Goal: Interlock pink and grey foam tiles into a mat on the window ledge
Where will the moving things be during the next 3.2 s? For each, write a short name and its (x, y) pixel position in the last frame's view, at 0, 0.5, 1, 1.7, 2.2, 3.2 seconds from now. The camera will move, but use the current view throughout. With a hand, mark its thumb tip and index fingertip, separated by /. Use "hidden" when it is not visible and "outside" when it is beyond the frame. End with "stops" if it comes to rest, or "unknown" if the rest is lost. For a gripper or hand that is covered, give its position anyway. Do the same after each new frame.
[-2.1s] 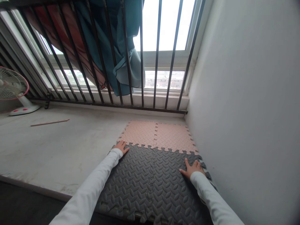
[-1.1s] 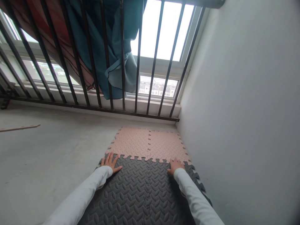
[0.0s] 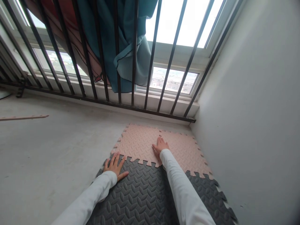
grey foam tile: (129, 197) (129, 197) (129, 197) (129, 197) (129, 197) (117, 209)
grey foam tile: (199, 201) (199, 201) (199, 201) (199, 201) (199, 201) outside
right hand: (153, 144)/(159, 137) (153, 139)/(159, 134) (153, 134)/(159, 129) (139, 177)/(147, 163) (134, 173)/(144, 160) outside

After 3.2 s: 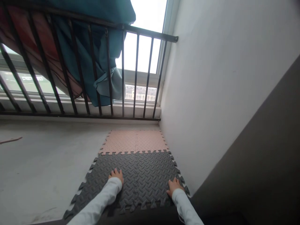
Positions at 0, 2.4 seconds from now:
grey foam tile: (109, 177) (110, 188)
left hand: (121, 178)/(120, 170) (128, 215)/(126, 191)
right hand: (168, 192)/(169, 179) (159, 197)/(160, 176)

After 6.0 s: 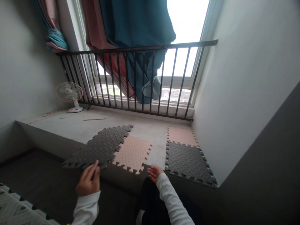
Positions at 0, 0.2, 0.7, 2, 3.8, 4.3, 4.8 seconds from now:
pink foam tile: (181, 136) (181, 136) (181, 136) (181, 136) (185, 131) (155, 124) (131, 148)
grey foam tile: hidden (129, 151) (130, 153) (130, 153) (139, 145) (139, 145) hidden
right hand: (152, 166)/(151, 166) (165, 165)/(164, 164) (179, 173)/(176, 170) (176, 172)/(175, 170) (193, 179)/(191, 167) (192, 175)/(194, 167) (174, 165)/(176, 162)

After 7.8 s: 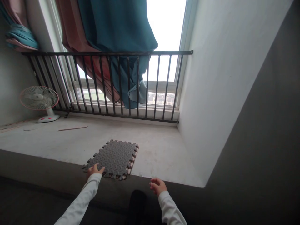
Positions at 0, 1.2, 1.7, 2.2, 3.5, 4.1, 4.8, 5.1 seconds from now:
pink foam tile: (133, 159) (133, 159) (133, 159) (133, 159) (133, 159) (117, 156) stops
grey foam tile: (112, 157) (144, 162) (153, 167) (154, 165) (174, 164) stops
left hand: (103, 165)/(101, 164) (162, 177)/(162, 176) (142, 193)/(139, 177) (143, 188)/(145, 176) (160, 184)/(162, 177) (136, 172)/(138, 166) (129, 178)/(133, 171) (128, 173)/(133, 172)
right hand: (150, 183)/(150, 181) (171, 179)/(173, 176) (164, 185)/(165, 179) (169, 191)/(172, 181) (172, 195)/(177, 182) (174, 196)/(178, 180) stops

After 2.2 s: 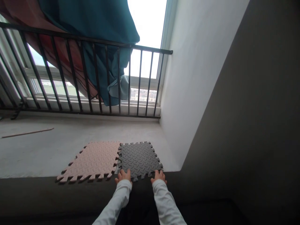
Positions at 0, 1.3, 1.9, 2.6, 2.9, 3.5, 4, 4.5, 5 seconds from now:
pink foam tile: (93, 160) (93, 160) (96, 159) (96, 158) (96, 158) (85, 160) (81, 159) (110, 159) (126, 160)
grey foam tile: (138, 160) (157, 156) stops
left hand: (128, 184)/(129, 172) (144, 176)/(146, 169) (120, 171)/(122, 164) (112, 178)/(117, 170) (112, 174)/(117, 171) (99, 177)/(105, 172) (95, 170)/(100, 165) (128, 170)/(132, 162) (147, 173)/(149, 165)
right hand: (153, 181)/(155, 172) (155, 183)/(159, 171) (157, 184)/(160, 170) (157, 182)/(160, 169) (157, 183)/(160, 169) stops

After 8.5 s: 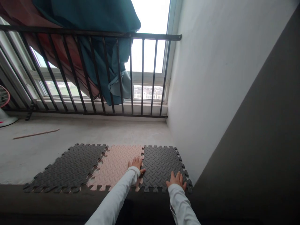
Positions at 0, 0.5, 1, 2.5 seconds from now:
left hand: (144, 169)/(142, 159) (145, 165)/(144, 157) (145, 159)/(144, 152) unknown
right hand: (169, 182)/(172, 172) (171, 181)/(173, 167) (168, 170)/(173, 169) (175, 179)/(176, 170)

